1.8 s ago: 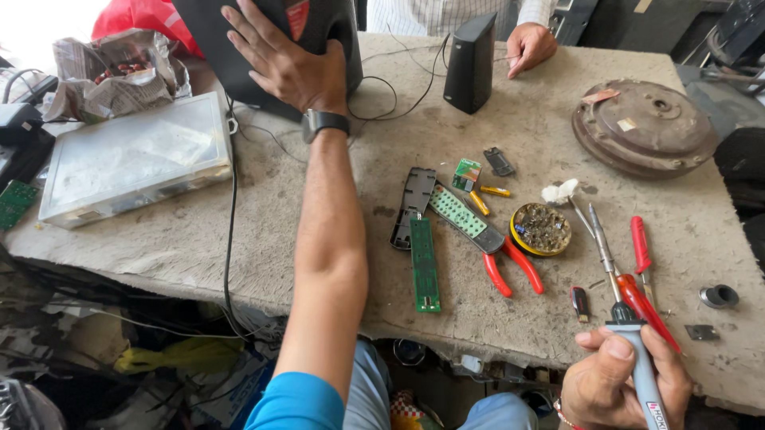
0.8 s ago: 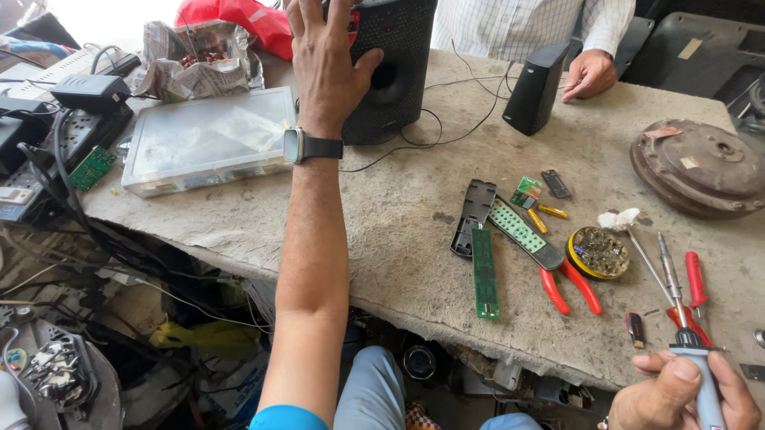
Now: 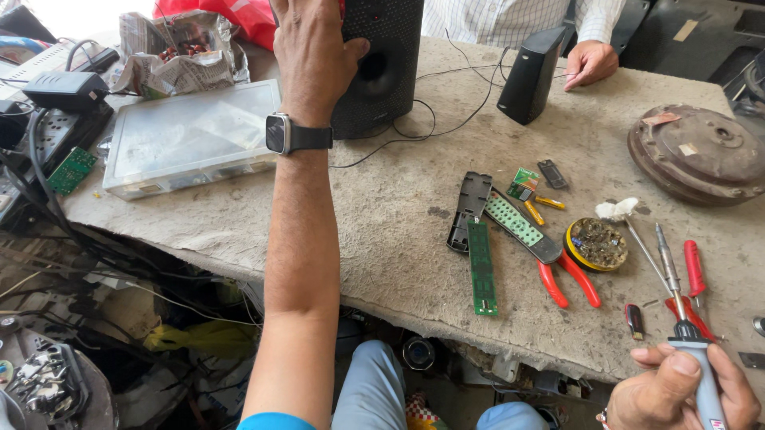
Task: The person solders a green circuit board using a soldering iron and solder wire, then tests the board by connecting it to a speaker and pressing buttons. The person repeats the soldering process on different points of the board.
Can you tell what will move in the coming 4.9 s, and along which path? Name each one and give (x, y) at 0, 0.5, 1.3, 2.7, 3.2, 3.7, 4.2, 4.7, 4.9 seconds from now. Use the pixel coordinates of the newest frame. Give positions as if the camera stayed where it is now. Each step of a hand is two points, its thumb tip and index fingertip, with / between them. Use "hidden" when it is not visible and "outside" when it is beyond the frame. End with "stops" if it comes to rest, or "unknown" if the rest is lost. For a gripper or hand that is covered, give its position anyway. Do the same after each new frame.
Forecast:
grey-handled soldering iron: (686, 333) (690, 337) (688, 337) (686, 336) (708, 346) (692, 342) (680, 324) (690, 334) (691, 336)
left hand: (364, 45)/outside (367, 41)/(344, 1) (367, 41)/outside (368, 37)/outside (384, 47)/outside (375, 36)/outside (368, 18)/outside (377, 46)/outside (381, 50)/outside

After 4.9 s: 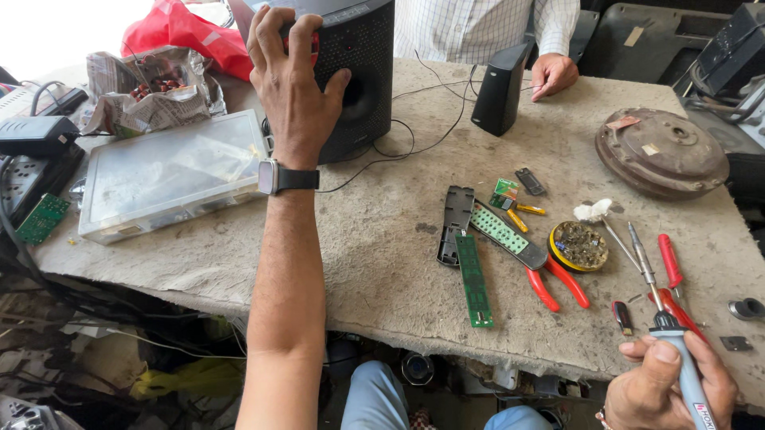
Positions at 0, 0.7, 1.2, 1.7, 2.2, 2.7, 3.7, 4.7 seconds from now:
grey-handled soldering iron: (665, 322) (665, 322) (669, 323) (672, 327) (667, 323) (670, 321) (666, 309) (510, 365)
long green circuit board: (473, 281) (473, 281) (473, 281) (473, 281) (473, 281) (473, 281) (444, 255) (407, 250)
left hand: (346, 76)/(315, 24) (341, 79)/(307, 12) (349, 84)/(313, 10) (347, 86)/(314, 18) (346, 81)/(276, 27) (453, 262)/(429, 274) (452, 273)/(430, 226) (414, 266)/(401, 228)
right hand: (666, 354)/(679, 345) (669, 350)/(687, 339) (674, 347)/(686, 339) (675, 351)/(693, 339) (678, 349)/(691, 338) (681, 350)/(703, 340) (677, 340)/(698, 319) (516, 387)/(532, 374)

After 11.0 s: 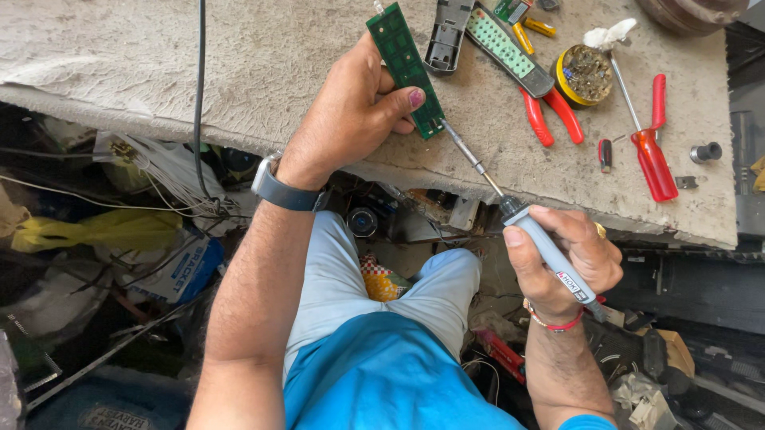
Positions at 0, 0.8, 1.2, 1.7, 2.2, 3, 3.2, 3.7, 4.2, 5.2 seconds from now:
grey-handled soldering iron: (510, 207) (507, 207) (510, 207) (563, 155) (541, 108) (520, 87) (547, 89) (504, 226) (476, 219) (475, 219)
long green circuit board: (406, 70) (407, 73) (406, 74) (405, 65) (418, 152) (445, 193) (430, 175) (399, 160) stops
left hand: (420, 92)/(410, 36) (419, 93)/(410, 38) (418, 94)/(409, 32) (419, 89)/(393, 19) (434, 160)/(418, 153) (437, 198)/(437, 138) (426, 183)/(406, 114) (387, 163)/(360, 113) stops
right hand: (513, 228)/(536, 210) (512, 228)/(535, 210) (515, 229)/(539, 213) (535, 209)/(570, 168) (483, 159)/(545, 123) (483, 164)/(520, 105) (504, 157)/(544, 112) (516, 248)/(549, 230) (487, 238)/(514, 217) (483, 237)/(512, 217)

